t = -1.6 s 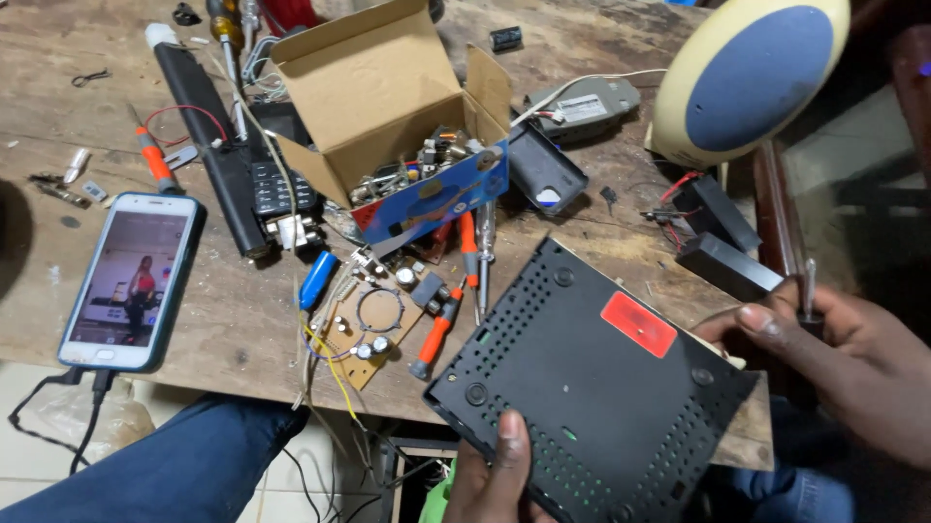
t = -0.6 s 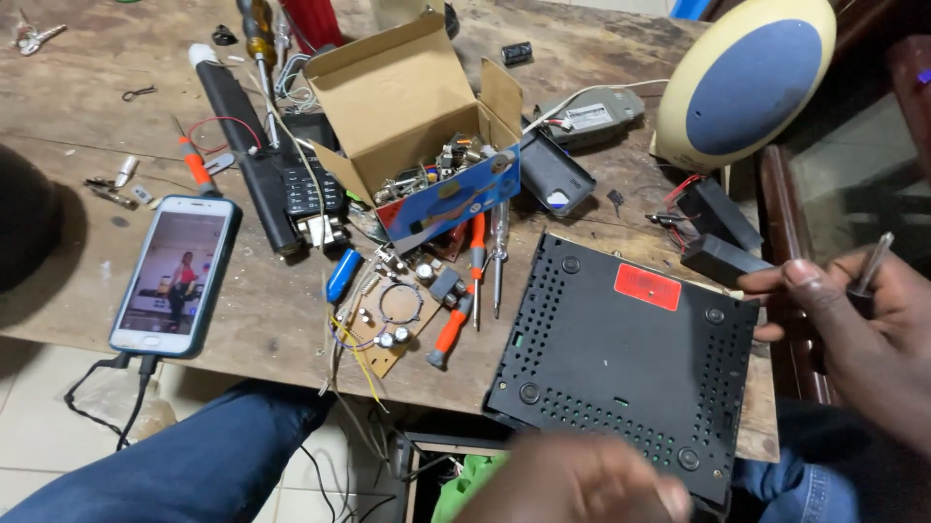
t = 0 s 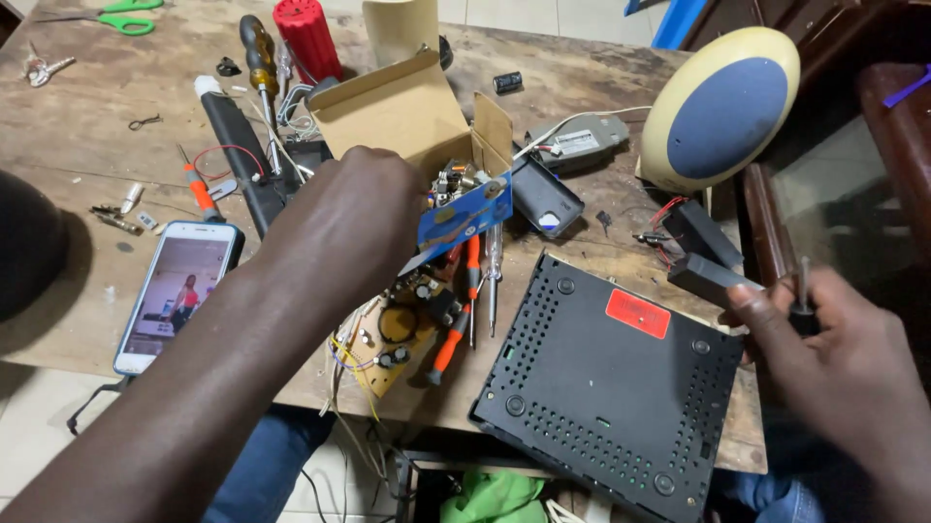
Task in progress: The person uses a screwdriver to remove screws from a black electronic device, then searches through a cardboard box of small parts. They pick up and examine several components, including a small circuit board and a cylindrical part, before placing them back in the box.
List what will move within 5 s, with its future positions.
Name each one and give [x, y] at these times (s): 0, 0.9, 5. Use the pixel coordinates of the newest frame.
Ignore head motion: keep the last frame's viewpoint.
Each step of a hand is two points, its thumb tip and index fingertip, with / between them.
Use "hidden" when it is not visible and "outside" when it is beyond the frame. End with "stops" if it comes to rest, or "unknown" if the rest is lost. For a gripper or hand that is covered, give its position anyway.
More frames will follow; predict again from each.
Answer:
black-handled screwdriver: [803, 311] [767, 319] [744, 307]
open cardboard box of small parts: [444, 182] [425, 191] [348, 188]
left hand: [374, 223]/[382, 235] [400, 177]/[411, 164] [276, 158]/[281, 184]
right hand: [744, 292]/[781, 332] [709, 318]/[754, 340] [694, 301]/[735, 323]

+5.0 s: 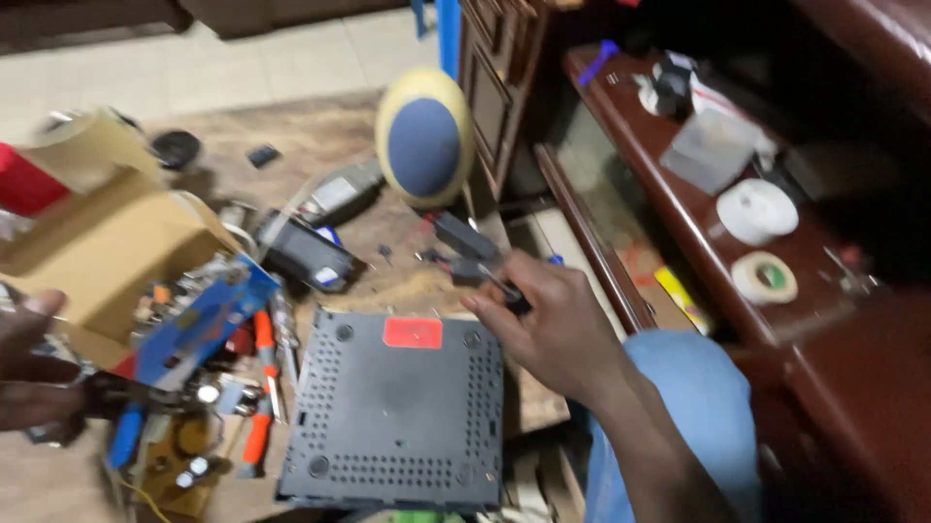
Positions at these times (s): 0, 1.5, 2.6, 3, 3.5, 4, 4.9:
black-handled screwdriver: [509, 293] hidden hidden hidden hidden hidden [477, 298]
open cardboard box of small parts: [153, 298] [386, 363] [409, 375] [407, 375] [434, 368] [423, 370] [399, 382]
left hand: [51, 298]/[78, 317] [256, 396]/[234, 340] [358, 464]/[366, 460] [347, 424]/[345, 435] [393, 416]/[396, 418] [401, 399]/[410, 403] [329, 429]/[319, 440]
right hand: [472, 303]/[508, 309] [451, 443]/[451, 271] [475, 421]/[446, 307] [466, 420]/[434, 322] [484, 443]/[438, 321] [471, 431]/[435, 326] [491, 425]/[448, 306]

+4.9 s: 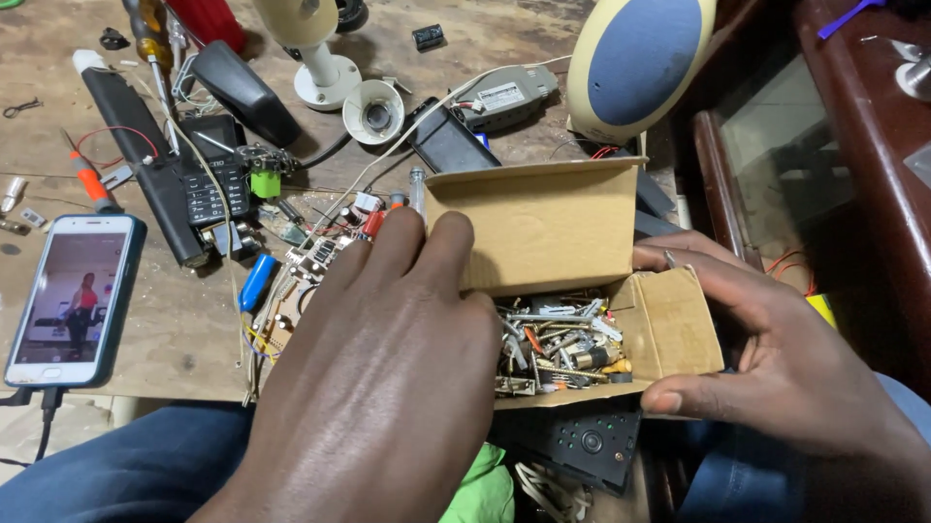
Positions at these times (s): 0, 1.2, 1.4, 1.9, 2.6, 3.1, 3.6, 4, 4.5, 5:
black-handled screwdriver: [671, 260] [668, 261] [666, 262] [664, 259] [549, 315] [463, 357] [558, 325] [549, 328] [492, 361] [541, 353]
open cardboard box of small parts: [553, 327] [547, 331] [550, 330] [558, 331] [528, 334] [515, 333] [523, 330] [521, 330] [519, 336] [534, 337]
left hand: [472, 350]/[452, 358] [542, 420]/[481, 392] [496, 384]/[483, 404] [511, 355]/[582, 300] [434, 351]/[449, 341] [415, 364]/[373, 392] [415, 352]/[425, 314] [414, 353]/[427, 340] [410, 369]/[395, 381] [423, 364]/[432, 331]
right hand: [646, 406]/[624, 261] [642, 403]/[623, 260] [642, 396]/[625, 263] [641, 396]/[625, 259] [746, 276]/[733, 265] [515, 393]/[442, 346] [559, 362]/[539, 326] [539, 357]/[523, 325] [510, 395]/[458, 324] [569, 382]/[526, 356]

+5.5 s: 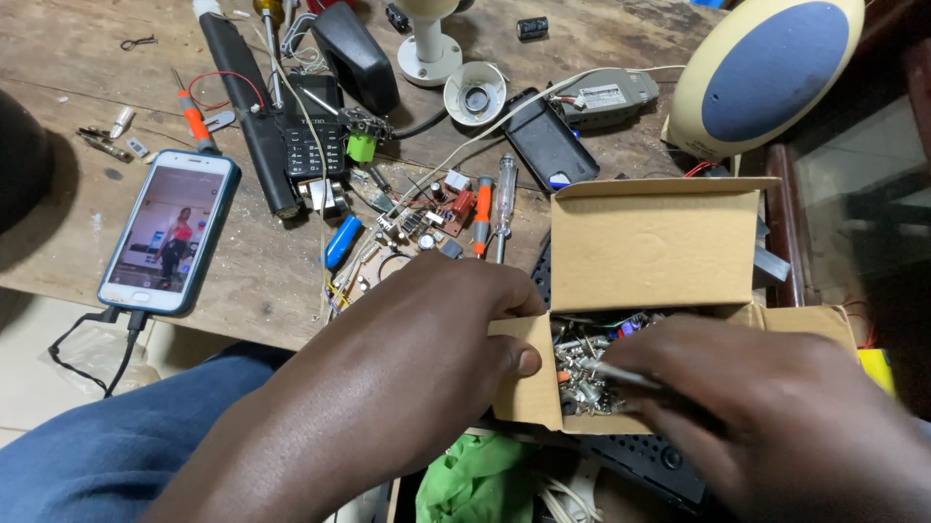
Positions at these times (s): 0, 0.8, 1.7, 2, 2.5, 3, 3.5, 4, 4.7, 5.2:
black-handled screwdriver: [640, 381] [603, 370] [729, 334] [800, 339] [808, 323] [815, 310] [644, 272] [567, 266] [556, 261] [566, 263]
open cardboard box of small parts: [647, 346] [653, 345] [639, 348] [646, 351] [597, 281] [444, 148] [444, 135] [445, 125] stops
small silver screw: hidden hidden [615, 348] [652, 339] [670, 322] [687, 306] [581, 274] hidden hidden hidden
left hand: [532, 360]/[526, 356] [531, 361]/[531, 359] [563, 371]/[552, 318] [587, 358]/[524, 308] [490, 285]/[513, 250] [376, 159]/[376, 151] [379, 136]/[376, 139] [448, 254]/[431, 259] [533, 342]/[523, 291] [525, 345]/[515, 285]
right hand: [630, 405]/[601, 369] [594, 396]/[570, 361] [635, 362]/[665, 349] [674, 349]/[733, 338] [792, 341]/[857, 312] [715, 313]/[764, 309] [610, 278]/[611, 273] [547, 281]/[545, 280] [537, 284]/[550, 279] [544, 286]/[573, 281]

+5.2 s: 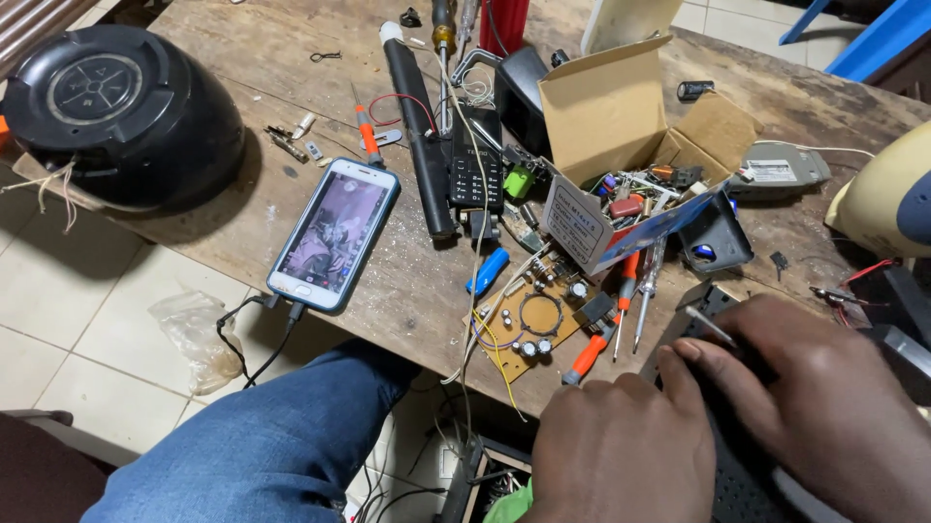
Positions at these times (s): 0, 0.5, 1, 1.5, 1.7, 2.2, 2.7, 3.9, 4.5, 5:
black perforated electronic device with red sticker: [730, 429] [730, 429] [730, 429] [730, 429] [730, 429] [730, 429] [730, 429] [781, 433] [778, 434] [773, 442]
black-handled screwdriver: [723, 336] [808, 331] [764, 334] [774, 337] [770, 335] [804, 322] [799, 281] [774, 299] [780, 300] [787, 303]
small silver screw: hidden [696, 346] [693, 343] [693, 344] [695, 343] [694, 345] hidden hidden hidden [678, 338]
left hand: [673, 413]/[659, 347] [672, 415]/[677, 333] [707, 469]/[680, 340] [702, 454]/[684, 339] [691, 435]/[682, 338] [703, 469]/[676, 342] [667, 350]/[680, 342] [664, 351]/[672, 348] [684, 347]/[668, 344] [685, 348]/[665, 345]
right hand: [695, 354]/[725, 355] [815, 342]/[813, 315] [796, 349]/[803, 274] [745, 336]/[770, 284] [754, 347]/[768, 271] [793, 316]/[843, 287] [834, 305]/[833, 283] [806, 309]/[786, 300] [813, 309]/[790, 301] [819, 309]/[792, 305]

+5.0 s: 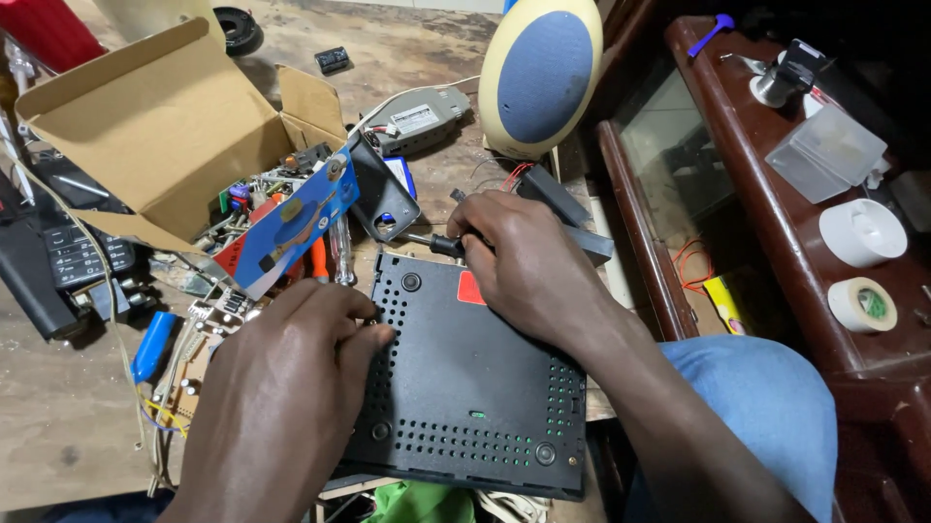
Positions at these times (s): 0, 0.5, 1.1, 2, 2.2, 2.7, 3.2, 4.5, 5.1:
black-handled screwdriver: [445, 245] [446, 244] [451, 245] [449, 247] [435, 254] [407, 256] stops
small silver screw: [372, 321] [376, 322] [380, 324] [384, 299] [386, 292] [404, 306] [405, 305] hidden hidden
left hand: [376, 329]/[368, 331] [363, 328]/[368, 328] [367, 333]/[370, 345] [363, 299]/[376, 303] [378, 293]/[396, 288] [406, 313]/[392, 298] [391, 317]/[392, 310] outside [12, 332]/outside
right hand: [474, 238]/[458, 242] [473, 238]/[459, 242] [472, 241]/[460, 237] [470, 238]/[456, 234] [439, 252]/[423, 246] [412, 306]/[402, 298] [422, 298]/[423, 294] [416, 295]/[417, 291] [413, 292]/[414, 291]

